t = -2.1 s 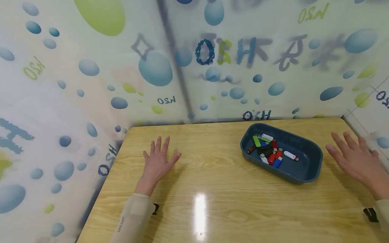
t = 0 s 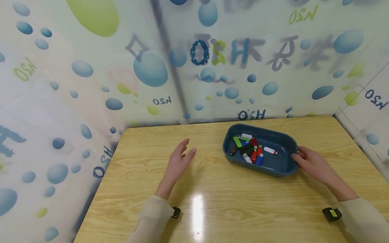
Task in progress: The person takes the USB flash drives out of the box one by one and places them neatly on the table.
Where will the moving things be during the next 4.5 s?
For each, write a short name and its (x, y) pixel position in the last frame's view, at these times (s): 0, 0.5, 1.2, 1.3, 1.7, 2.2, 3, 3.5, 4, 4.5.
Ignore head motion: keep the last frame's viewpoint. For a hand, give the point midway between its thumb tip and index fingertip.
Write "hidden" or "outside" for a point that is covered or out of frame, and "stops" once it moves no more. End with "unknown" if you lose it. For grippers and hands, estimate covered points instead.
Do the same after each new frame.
dark blue plastic box: (261, 150) (249, 149) (243, 148) (243, 148) (243, 149) (243, 149) (243, 149) (240, 149) (237, 149) (237, 148)
blue USB flash drive: (260, 159) (260, 159) (260, 159) (260, 159) (260, 159) (253, 155) (245, 151) (270, 140) (284, 146) (288, 153)
left hand: (189, 144) (203, 144) (206, 146) (207, 146) (206, 147) (206, 147) (206, 147) (204, 149) (201, 149) (201, 150)
right hand: (289, 154) (274, 144) (266, 136) (261, 141) (244, 156) (242, 161) (243, 153) (267, 143) (281, 150) (286, 157)

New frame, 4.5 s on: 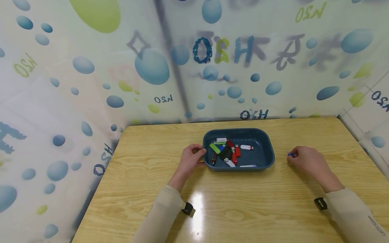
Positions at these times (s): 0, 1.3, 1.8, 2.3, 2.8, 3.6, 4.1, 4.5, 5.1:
red USB flash drive: (238, 151) (238, 151) (238, 151) (238, 151) (237, 147) (238, 147) (241, 146) (244, 144) (254, 141)
right hand: (289, 159) (280, 145) (250, 146) (236, 148) (234, 150) (236, 150) (238, 151) (239, 145) (249, 143)

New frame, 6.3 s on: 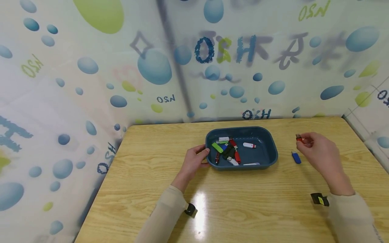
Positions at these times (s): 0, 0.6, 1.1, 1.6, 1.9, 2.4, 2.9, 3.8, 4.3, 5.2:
red USB flash drive: (301, 139) (306, 149) (304, 153) (303, 154) stops
red USB flash drive: (237, 157) (237, 157) (237, 157) (237, 157) (237, 157) (237, 157) (237, 157) (236, 155) (237, 153) (242, 148)
right hand: (296, 141) (303, 151) (303, 154) (302, 155) (303, 152) (269, 144) (240, 150) (233, 156) (234, 156) (238, 150)

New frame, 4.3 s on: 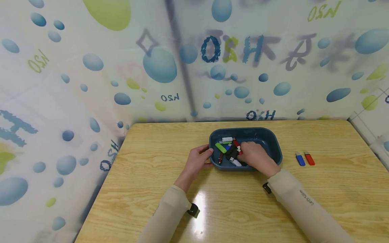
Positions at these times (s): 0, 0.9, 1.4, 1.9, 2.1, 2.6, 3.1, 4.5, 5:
red USB flash drive: (241, 154) (246, 149) (250, 146) (262, 141) (269, 139) (286, 139) (304, 141) (317, 154) (317, 155)
right hand: (238, 156) (242, 151) (245, 148) (257, 144) (264, 143) (282, 140) (300, 143) (317, 155) unknown

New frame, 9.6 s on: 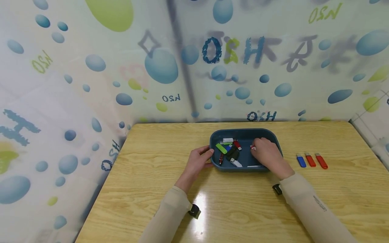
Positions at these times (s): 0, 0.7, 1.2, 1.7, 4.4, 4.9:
white and red USB flash drive: (253, 148) (266, 143) (284, 140) (302, 140) hidden hidden
right hand: (251, 149) (260, 144) (280, 141) (297, 141) unknown

